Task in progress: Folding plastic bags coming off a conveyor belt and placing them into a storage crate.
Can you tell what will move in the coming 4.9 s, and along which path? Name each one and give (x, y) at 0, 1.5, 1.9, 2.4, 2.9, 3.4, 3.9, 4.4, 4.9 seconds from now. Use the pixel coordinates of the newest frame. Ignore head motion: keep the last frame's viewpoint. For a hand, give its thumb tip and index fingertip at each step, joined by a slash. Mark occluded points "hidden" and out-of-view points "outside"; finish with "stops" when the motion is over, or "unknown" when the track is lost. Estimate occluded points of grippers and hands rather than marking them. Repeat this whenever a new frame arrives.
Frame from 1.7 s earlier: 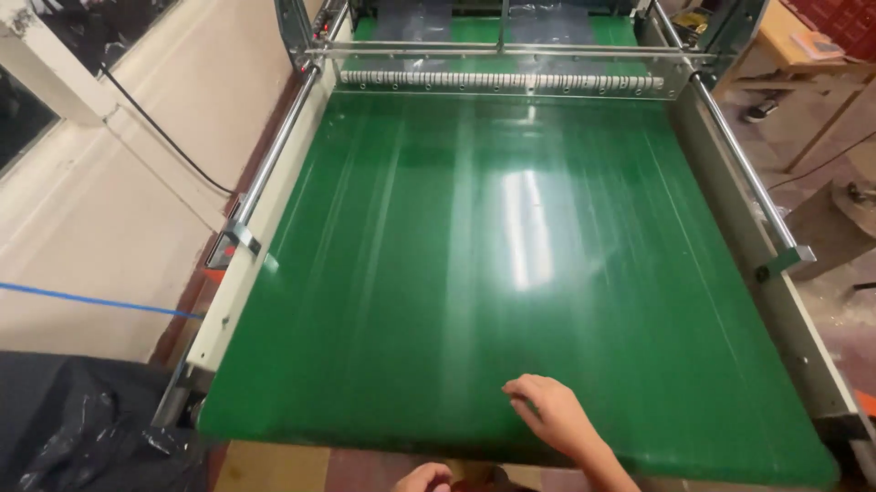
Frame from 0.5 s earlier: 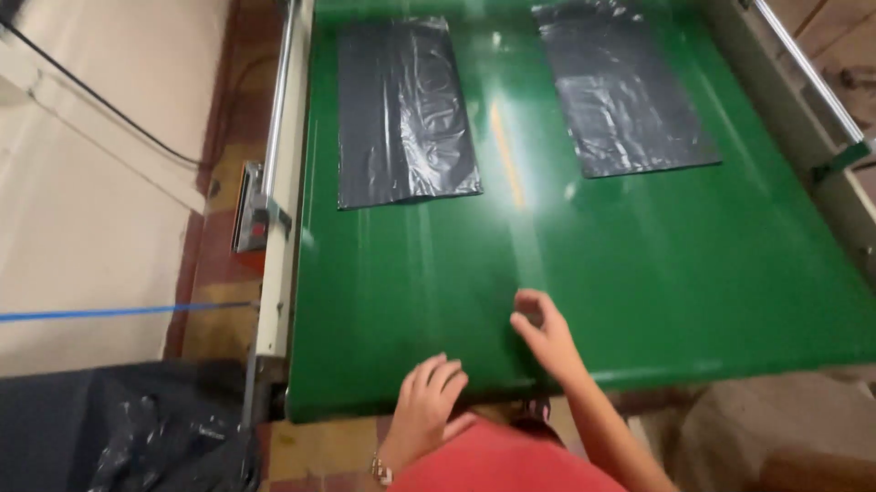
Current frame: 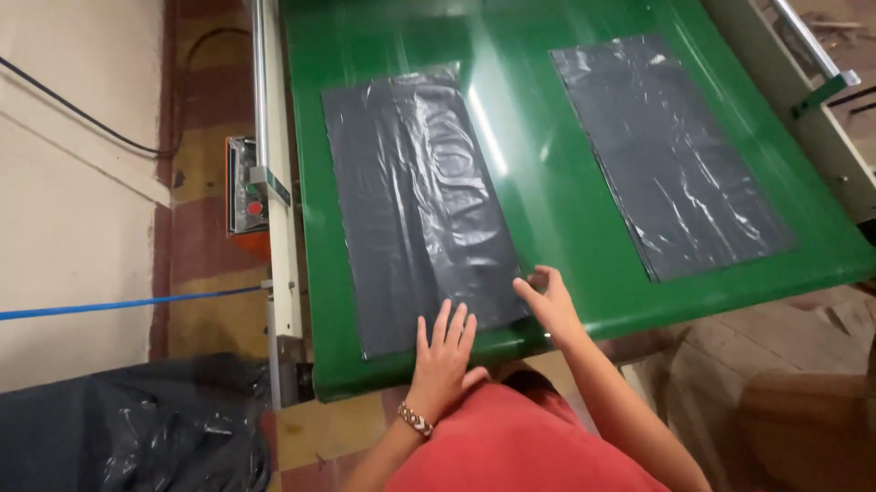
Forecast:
black plastic bag: (419, 212) (431, 225) (431, 222) (432, 216) (435, 233) (434, 240) (425, 249) (458, 273) (462, 262)
left hand: (487, 373)/(472, 317) (385, 238)/(389, 242) (363, 189)/(351, 189) (461, 222)/(443, 196) (332, 195)/(390, 197) (370, 249)/(339, 228) (419, 281)/(385, 239) (453, 317)/(435, 319) (433, 255)/(426, 258)
right hand: (518, 281)/(536, 269) (532, 237)/(540, 222) (468, 167)/(480, 156) (459, 158)/(474, 131) (473, 198)/(471, 187) (503, 257)/(501, 250) (455, 251)/(466, 202) (446, 335)/(436, 326) (513, 271)/(494, 277)

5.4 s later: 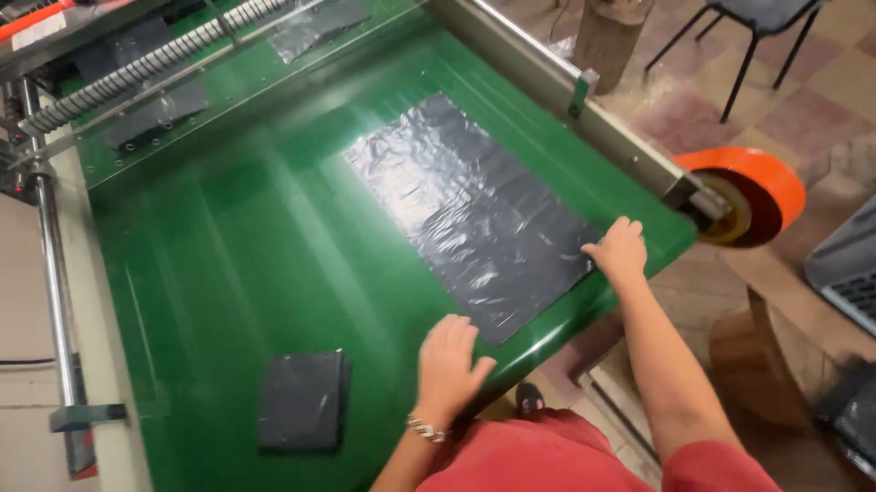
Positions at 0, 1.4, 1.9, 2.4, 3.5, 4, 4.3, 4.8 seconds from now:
black plastic bag: (472, 216) (497, 239) (481, 235) (491, 240) (495, 252) (493, 260) (498, 257) (518, 266)
left hand: (489, 359)/(474, 331) (501, 340)/(500, 342) (414, 183)/(404, 186) (445, 195)/(430, 185) (446, 256)/(429, 237) (477, 299)/(445, 263) (475, 299)/(473, 304) (472, 224)/(502, 268)
right hand: (582, 247)/(618, 232) (635, 276)/(601, 264) (510, 164)/(522, 160) (502, 169)/(507, 148) (526, 240)/(515, 224) (526, 229)/(530, 190) (492, 311)/(470, 273) (529, 296)/(524, 298)

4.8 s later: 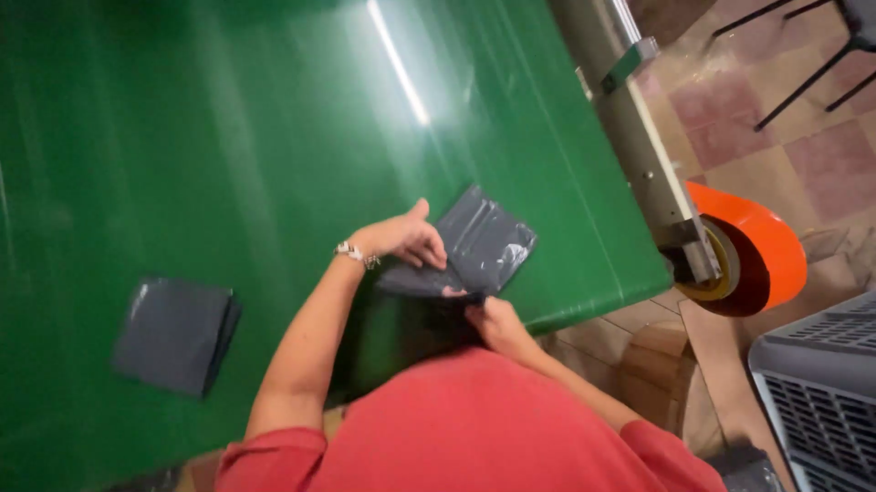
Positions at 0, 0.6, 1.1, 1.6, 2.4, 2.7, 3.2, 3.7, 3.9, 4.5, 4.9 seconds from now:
black plastic bag: (465, 253) (485, 242) (350, 305) (170, 320) (173, 397) (442, 459) outside outside outside outside outside
left hand: (424, 197)/(443, 256) (460, 221)/(444, 203) (286, 325)/(274, 318) (122, 306)/(103, 310) (158, 388)/(154, 378) (452, 435)/(429, 370) outside/(710, 491) outside/(781, 475) outside/(781, 470) outside outside
right hand: (456, 306)/(450, 306) (508, 264)/(505, 266) (384, 293)/(394, 249) (207, 312)/(214, 300) (188, 394)/(161, 336) (481, 444)/(483, 429) outside outside outside outside outside

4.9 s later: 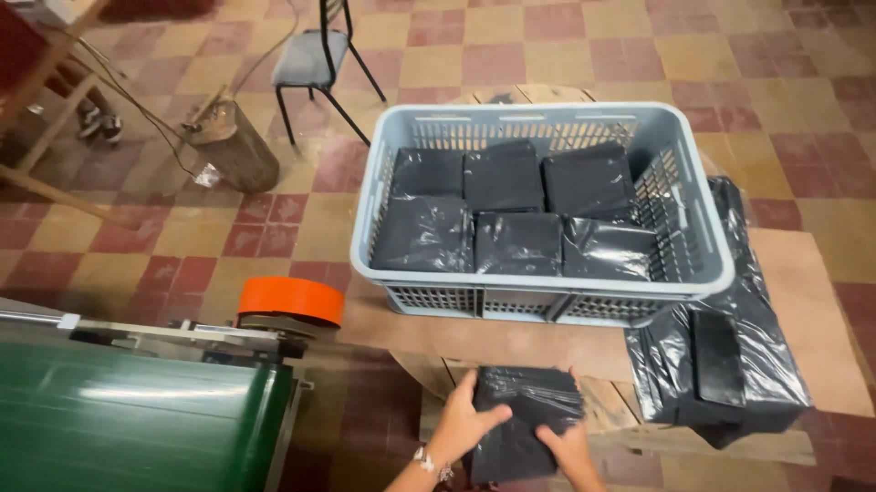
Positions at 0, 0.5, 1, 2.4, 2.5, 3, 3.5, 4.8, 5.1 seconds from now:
black plastic bag: (523, 418) (496, 216) (442, 165) hidden hidden hidden hidden hidden hidden
stack of folded black plastic bags: (523, 426) (495, 225) (445, 171) hidden hidden hidden hidden hidden hidden
left hand: (511, 406)/(491, 373) (344, 376)/(363, 353) (332, 416)/(342, 406) outside outside outside outside outside outside
right hand: (535, 425)/(568, 375) (509, 211)/(515, 197) (431, 167)/(470, 163) (190, 483)/(219, 447) (191, 483)/(215, 461) outside/(102, 474) (163, 483)/outside outside outside

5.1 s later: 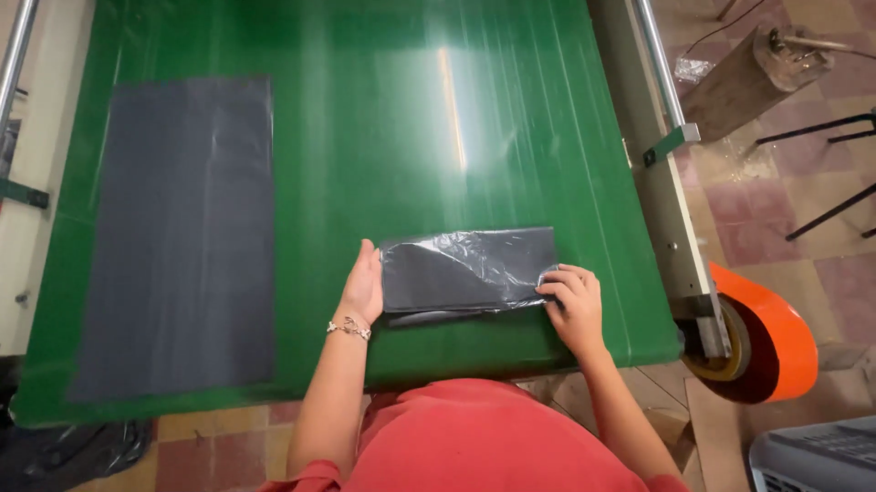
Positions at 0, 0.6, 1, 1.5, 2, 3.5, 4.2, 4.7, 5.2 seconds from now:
black plastic bag: (468, 273) (477, 279) (480, 277) (517, 283) (524, 285) (517, 274) stops
black plastic bag: (181, 235) (181, 235) (181, 235) (181, 235) (181, 235) (173, 196) (235, 163) (227, 151) (214, 183)
left hand: (363, 244)/(391, 243) (478, 309)/(451, 260) (433, 330)/(433, 325) (494, 263)/(482, 269) (483, 268)/(470, 259) (67, 316)/(68, 305) (135, 96)/(129, 92) (102, 90)/(164, 109) (129, 174)/(118, 159)
right hand: (544, 293)/(539, 288) (473, 275)/(488, 232) (453, 348)/(445, 307) (540, 309)/(533, 296) (564, 333)/(568, 324) (278, 279)/(253, 263) (255, 87)/(264, 61) (239, 86)/(237, 55) (259, 197)/(238, 190)

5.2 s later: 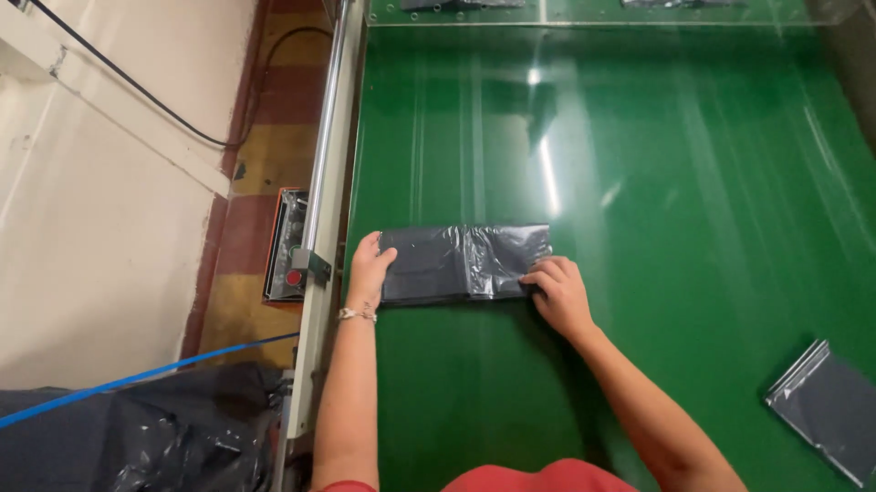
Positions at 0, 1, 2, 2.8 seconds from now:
black plastic bag: (463, 262) (481, 354) (604, 380) (809, 385)
left hand: (393, 251)/(376, 234) (442, 312)/(463, 358) (588, 399)/(586, 374) (805, 357)/(785, 336)
right hand: (536, 289)/(523, 283) (482, 416)/(471, 391) (614, 383)/(621, 360) (862, 401)/outside

